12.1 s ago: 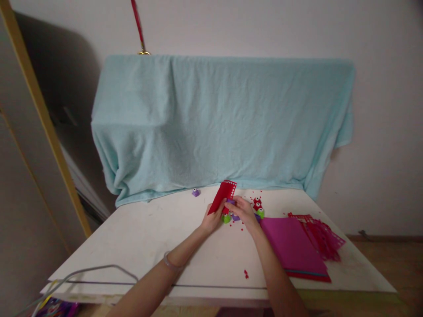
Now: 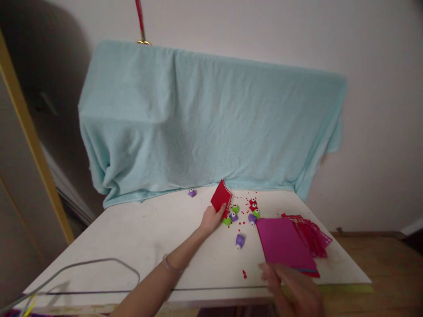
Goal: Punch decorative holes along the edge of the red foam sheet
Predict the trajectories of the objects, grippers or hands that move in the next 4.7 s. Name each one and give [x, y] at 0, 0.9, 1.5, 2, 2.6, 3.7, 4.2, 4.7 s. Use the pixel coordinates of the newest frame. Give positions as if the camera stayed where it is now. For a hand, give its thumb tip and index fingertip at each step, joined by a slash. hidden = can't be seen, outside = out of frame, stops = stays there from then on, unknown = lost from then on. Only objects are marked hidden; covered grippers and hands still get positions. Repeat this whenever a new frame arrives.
red craft punch: [254, 208] [256, 206] [258, 209] [259, 208] [259, 210] [257, 199] [269, 195] [257, 198]
right hand: [266, 279]/[258, 272] [253, 206]/[257, 200] [253, 207]/[255, 206] [252, 207]/[255, 207] [251, 209]/[255, 206] [254, 201]/[255, 193] [274, 194]/[271, 192] [254, 200]/[254, 199]

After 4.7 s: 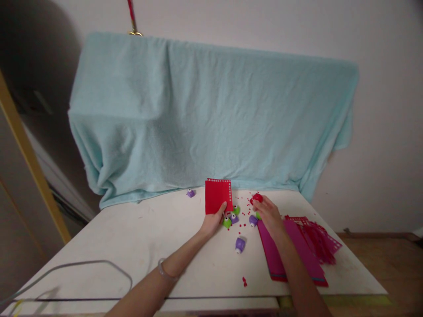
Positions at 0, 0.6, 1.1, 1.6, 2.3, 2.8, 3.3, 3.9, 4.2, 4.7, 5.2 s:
red foam sheet with punched edges: [218, 195] [224, 198] [224, 198] [224, 198] [223, 198] [223, 197] [222, 198] [224, 199] stops
red craft punch: [258, 199] [244, 209] [244, 207] [251, 205] [248, 205] [252, 205] [247, 205] [245, 211] stops
left hand: [225, 203]/[226, 211] [230, 207]/[232, 204] [229, 206]/[230, 203] [229, 207]/[229, 201] [229, 207]/[229, 202] [228, 206]/[228, 204] [227, 206]/[227, 202] [229, 207]/[230, 203] stops
right hand: [255, 201]/[255, 200] [244, 208]/[242, 214] [246, 206]/[241, 206] [253, 202]/[252, 200] [244, 206]/[243, 204] [247, 204]/[250, 201] [244, 210]/[244, 202] [246, 205]/[243, 213] stops

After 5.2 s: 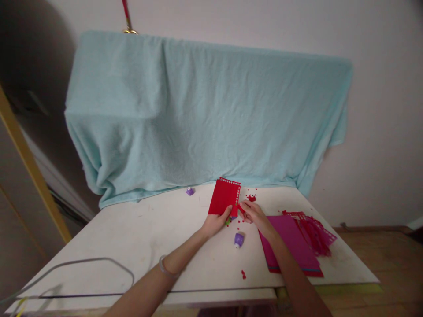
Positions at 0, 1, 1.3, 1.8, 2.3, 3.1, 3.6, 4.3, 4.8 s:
right hand: [241, 203]/[240, 210] [235, 214]/[233, 210] [234, 214]/[232, 211] [235, 212]/[233, 212] [235, 212]/[235, 215] [236, 209]/[235, 211] stops

